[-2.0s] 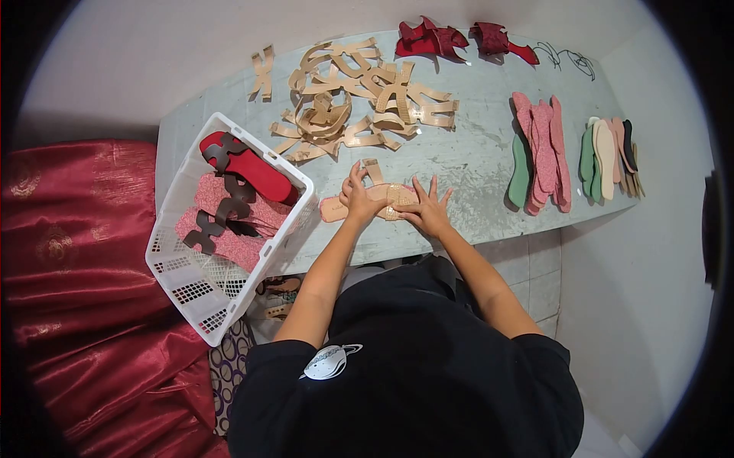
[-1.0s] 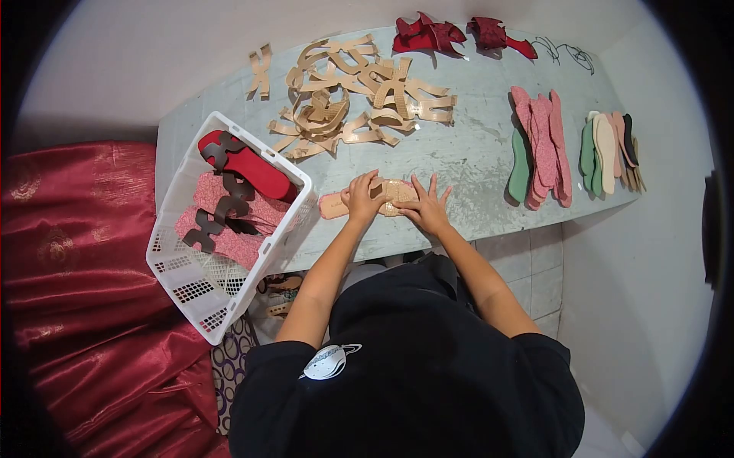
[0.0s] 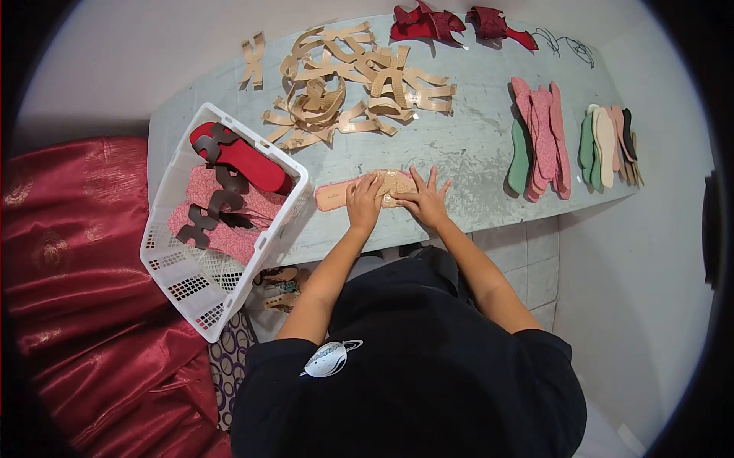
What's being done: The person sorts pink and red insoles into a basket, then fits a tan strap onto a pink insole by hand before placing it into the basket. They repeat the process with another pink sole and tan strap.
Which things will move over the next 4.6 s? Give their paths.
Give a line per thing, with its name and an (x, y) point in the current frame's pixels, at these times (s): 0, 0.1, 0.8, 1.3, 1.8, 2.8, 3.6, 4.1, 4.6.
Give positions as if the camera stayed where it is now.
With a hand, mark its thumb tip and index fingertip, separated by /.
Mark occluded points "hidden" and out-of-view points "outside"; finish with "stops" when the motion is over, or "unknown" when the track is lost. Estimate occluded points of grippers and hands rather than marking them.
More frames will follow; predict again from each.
pink speckled insole: (366, 191) (366, 192) (366, 193) (367, 191) (366, 192) (365, 191) (365, 184) (368, 163) (379, 139)
tan H-shaped strap: (389, 188) (389, 189) (390, 188) (390, 189) (389, 188) (387, 187) (393, 175) (395, 155) (385, 139)
left hand: (381, 194)/(380, 179) (382, 195)/(380, 181) (386, 212)/(381, 187) (375, 206)/(379, 188) (379, 211)/(379, 187) (390, 211)/(391, 187) (395, 187)/(396, 174) (390, 161)/(387, 154) (388, 144)/(383, 134)

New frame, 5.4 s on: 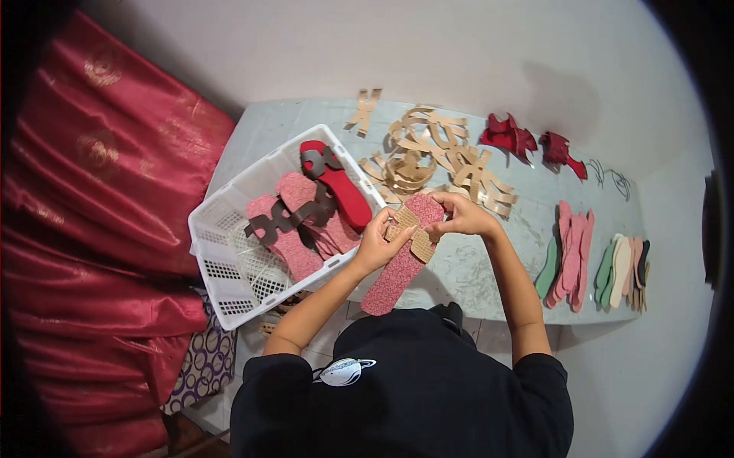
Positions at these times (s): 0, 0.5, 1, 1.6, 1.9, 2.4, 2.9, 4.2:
pink speckled insole: (404, 252) (312, 224) (307, 217) (316, 212) stops
tan H-shaped strap: (411, 234) (304, 206) (296, 202) (308, 196) stops
left hand: (411, 229)/(406, 220) (291, 207)/(279, 198) (286, 204)/(278, 204) (302, 197)/(295, 199) (302, 194)/(295, 197) (301, 195)/(287, 197) (299, 195)/(287, 197) (314, 205)/(281, 186)
right hand: (431, 232)/(416, 209) (334, 198)/(324, 178) (342, 186)/(333, 176) (347, 223)/(341, 199) (352, 228)/(341, 198) (351, 227)/(342, 199) (354, 223)/(346, 197) (355, 220)/(351, 199)

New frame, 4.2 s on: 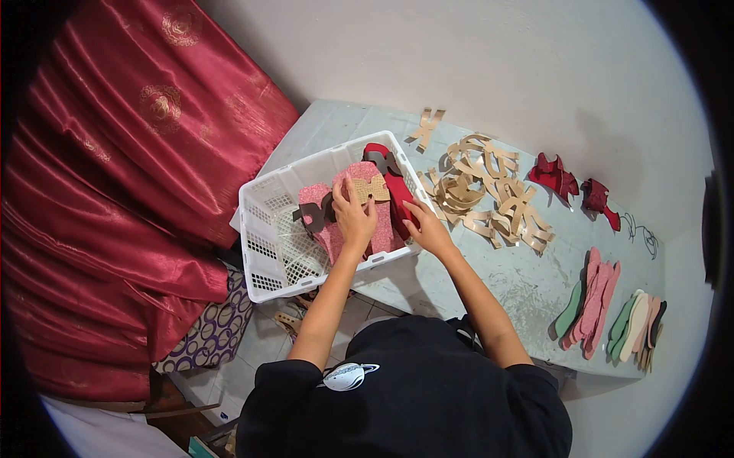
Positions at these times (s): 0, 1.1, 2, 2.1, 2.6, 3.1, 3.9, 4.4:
pink speckled insole: (596, 295) (596, 295) (601, 301) (607, 303) (583, 313) (540, 278) (475, 234) (475, 233)
left hand: (372, 201)/(346, 175) (551, 313)/(560, 294) (559, 318)/(560, 303) (559, 316)/(561, 298) (562, 296)/(560, 273) (536, 276)/(535, 263) (474, 238)/(471, 230) (473, 236)/(470, 229)
right hand: (406, 223)/(406, 202) (569, 335)/(573, 333) (587, 316)/(601, 324) (596, 317)/(611, 327) (621, 325)/(617, 301) (586, 270)/(577, 246) (520, 225)/(516, 218) (518, 223)/(512, 218)

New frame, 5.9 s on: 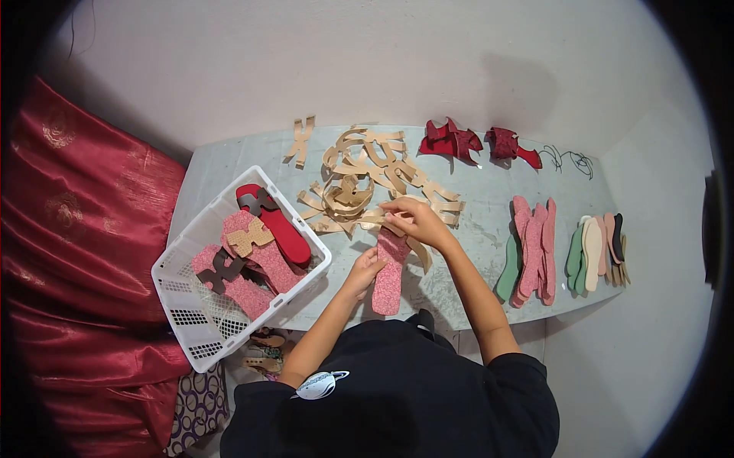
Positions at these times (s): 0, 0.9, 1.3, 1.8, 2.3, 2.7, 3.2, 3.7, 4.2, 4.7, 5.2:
pink speckled insole: (391, 261) (391, 258) (392, 262) (392, 262) (393, 264) (388, 265) (389, 264) (389, 264) (384, 249) (371, 277) (373, 283)
tan H-shaped strap: (398, 228) (404, 224) (402, 225) (399, 231) (397, 234) (394, 237) (394, 238) (391, 236) (377, 222) (384, 264) (390, 275)
left hand: (387, 257)/(389, 247) (382, 265)/(386, 250) (384, 269)/(387, 254) (385, 269)/(387, 254) (388, 274)/(389, 254) (383, 261)/(389, 250) (387, 250)/(392, 246) (384, 249)/(388, 240) (383, 236)/(384, 231) (390, 279)/(390, 265) (388, 292)/(389, 282)
right hand: (389, 219)/(385, 208) (422, 266)/(433, 251) (433, 261)/(437, 243) (434, 264)/(436, 243) (431, 265)/(436, 244) stops

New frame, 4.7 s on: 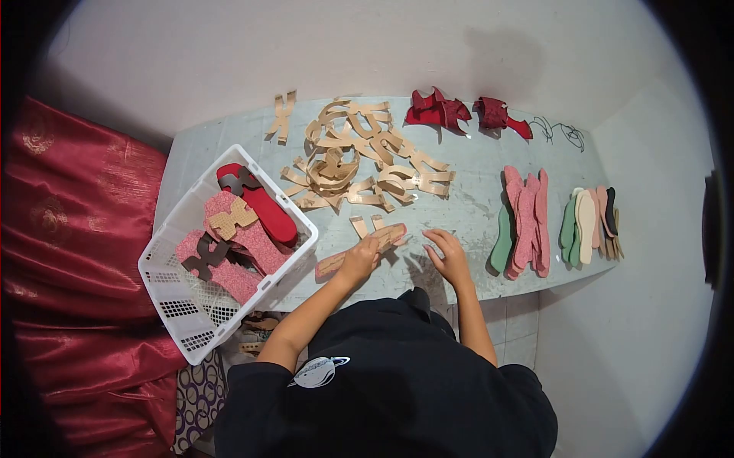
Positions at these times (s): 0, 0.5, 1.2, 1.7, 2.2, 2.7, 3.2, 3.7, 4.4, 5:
tan H-shaped strap: (374, 238) (380, 249) stops
left hand: (380, 253)/(380, 239) (379, 267)/(380, 257) (380, 274)/(383, 259) (380, 277)/(382, 260) (381, 277)/(384, 260) (378, 274)/(383, 261) (372, 274)/(382, 260) stops
right hand: (428, 248)/(426, 233) (415, 273)/(411, 263) (412, 287)/(409, 276) (412, 288)/(410, 276) (412, 288)/(409, 275) (410, 273)/(406, 265) (395, 251)/(394, 248) (391, 252)/(393, 247) (394, 253)/(408, 216) (395, 263)/(428, 227)

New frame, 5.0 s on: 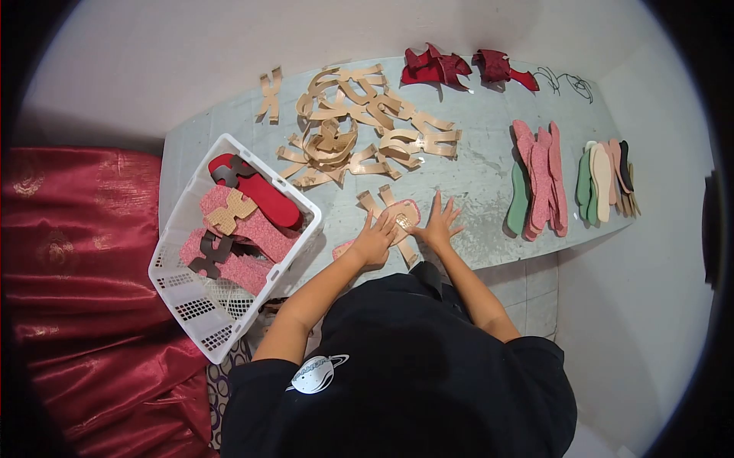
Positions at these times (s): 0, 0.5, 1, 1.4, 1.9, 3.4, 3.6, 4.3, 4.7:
left hand: (384, 249)/(394, 229) (386, 244)/(395, 233) (386, 202)/(375, 174) (393, 208)/(397, 203) unknown

